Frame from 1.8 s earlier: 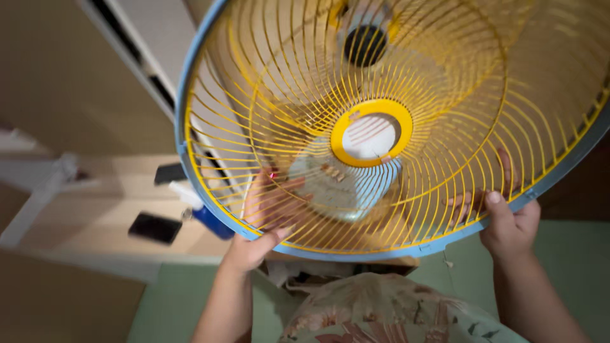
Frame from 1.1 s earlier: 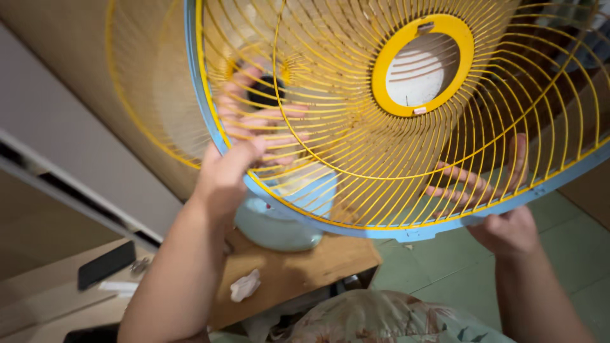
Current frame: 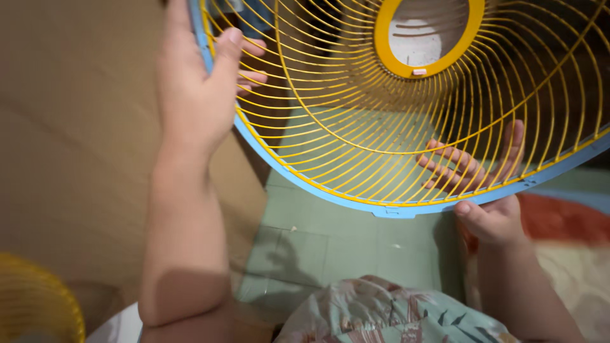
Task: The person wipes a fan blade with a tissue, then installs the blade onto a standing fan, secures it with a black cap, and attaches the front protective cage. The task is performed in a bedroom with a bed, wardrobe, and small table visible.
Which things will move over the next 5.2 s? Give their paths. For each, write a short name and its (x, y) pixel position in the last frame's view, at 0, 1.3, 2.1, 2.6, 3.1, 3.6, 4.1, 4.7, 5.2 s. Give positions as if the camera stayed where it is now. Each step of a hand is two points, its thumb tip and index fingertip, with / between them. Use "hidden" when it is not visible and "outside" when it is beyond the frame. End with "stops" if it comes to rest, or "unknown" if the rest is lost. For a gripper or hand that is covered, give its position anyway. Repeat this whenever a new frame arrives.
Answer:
yellow front fan cage with blue rim and pink center: (415, 62) (475, 101) (462, 101) (448, 94) (440, 94) (453, 94) (452, 97) (424, 110) (360, 73)
left hand: (232, 33)/outside (313, 14)/(318, 6) (282, 22)/(284, 23) (255, 25)/(245, 2) (242, 25)/outside (302, 93)/(278, 32) (309, 100)/(282, 52) (250, 99)/(286, 77) (276, 116)/(281, 80)
right hand: (459, 202)/(521, 125) (494, 244)/(602, 184) (471, 224)/(558, 162) (474, 212)/(582, 152) (484, 209)/(560, 141) (511, 204)/(565, 146) (531, 218)/(593, 169) (543, 216)/(576, 170) (410, 188)/(403, 142)

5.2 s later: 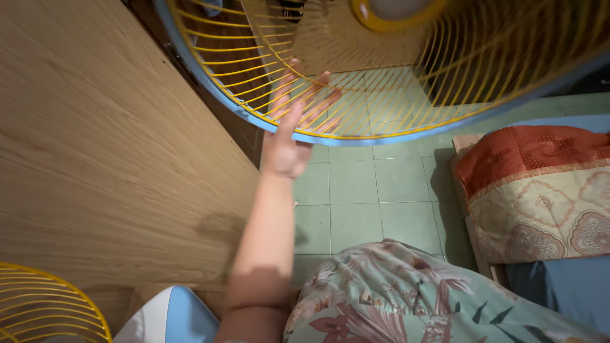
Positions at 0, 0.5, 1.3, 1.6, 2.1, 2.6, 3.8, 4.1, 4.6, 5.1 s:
yellow front fan cage with blue rim and pink center: (386, 40) (336, 43) (365, 43) (348, 49) (335, 51) (364, 24) (348, 43) (330, 42) (233, 102) (213, 122)
left hand: (295, 103)/(291, 64) (318, 125)/(295, 82) (325, 138)/(295, 104) (330, 144)/(297, 101) (325, 137)/(295, 83) (329, 143)/(303, 101) (296, 171)/(262, 104) (297, 197)/(253, 123) (162, 196)/(170, 191) (172, 215)/(153, 226)
right hand: (457, 155)/(451, 107) (365, 165)/(345, 145) (380, 162)/(359, 143) (369, 161)/(357, 151) (382, 167)/(365, 151) (374, 164)/(353, 147) (371, 179)/(352, 169) (358, 166)/(345, 165) (325, 55)/(297, 61) (294, 87)/(264, 99)

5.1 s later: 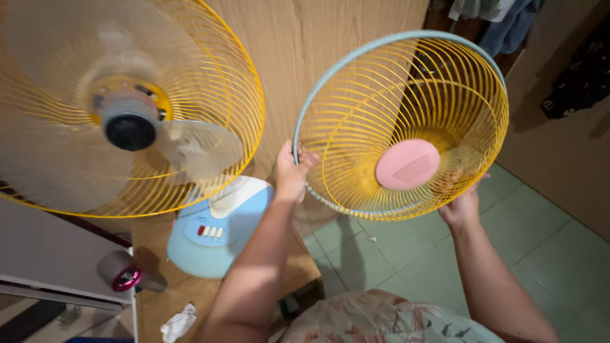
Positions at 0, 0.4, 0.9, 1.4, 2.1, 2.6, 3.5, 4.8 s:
yellow front fan cage with blue rim and pink center: (402, 133) (419, 125) (281, 99) (91, 85) (131, 117) (215, 117) (217, 151) (255, 129)
left hand: (320, 155)/(305, 149) (318, 161)/(297, 144) (74, 134)/(86, 119) outside outside (55, 102)/(15, 44) (25, 104)/(66, 149) (65, 198)/(110, 204)
right hand: (487, 172)/(451, 155) (448, 163)/(428, 150) (376, 140)/(338, 117) (277, 90)/(238, 93) (313, 74)/(275, 67) (336, 103)/(311, 86) (340, 99)/(317, 101) (344, 131)/(325, 116)

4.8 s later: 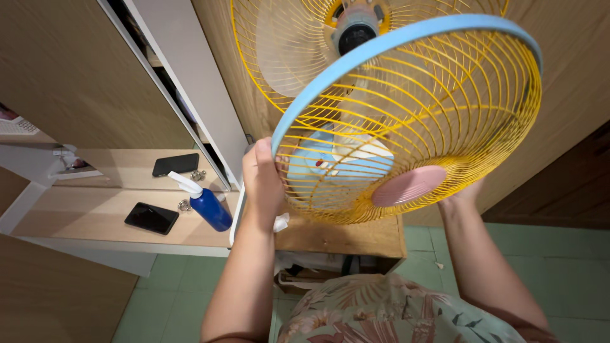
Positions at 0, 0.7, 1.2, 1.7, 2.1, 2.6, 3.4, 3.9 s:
yellow front fan cage with blue rim and pink center: (405, 124) (260, 142) (210, 141) (362, 66) (358, 47) (355, 36) (357, 39) (352, 43)
left hand: (262, 140)/(283, 154) (120, 200)/(143, 174) (74, 259)/(116, 228) outside outside outside outside (187, 0)/outside
right hand: (485, 148)/(467, 127) (429, 160)/(394, 165) (343, 76)/(323, 74) (498, 81)/(482, 66) (477, 80)/(474, 62) (457, 95)/(460, 80) (448, 99)/(444, 91) (437, 101)/(430, 91)

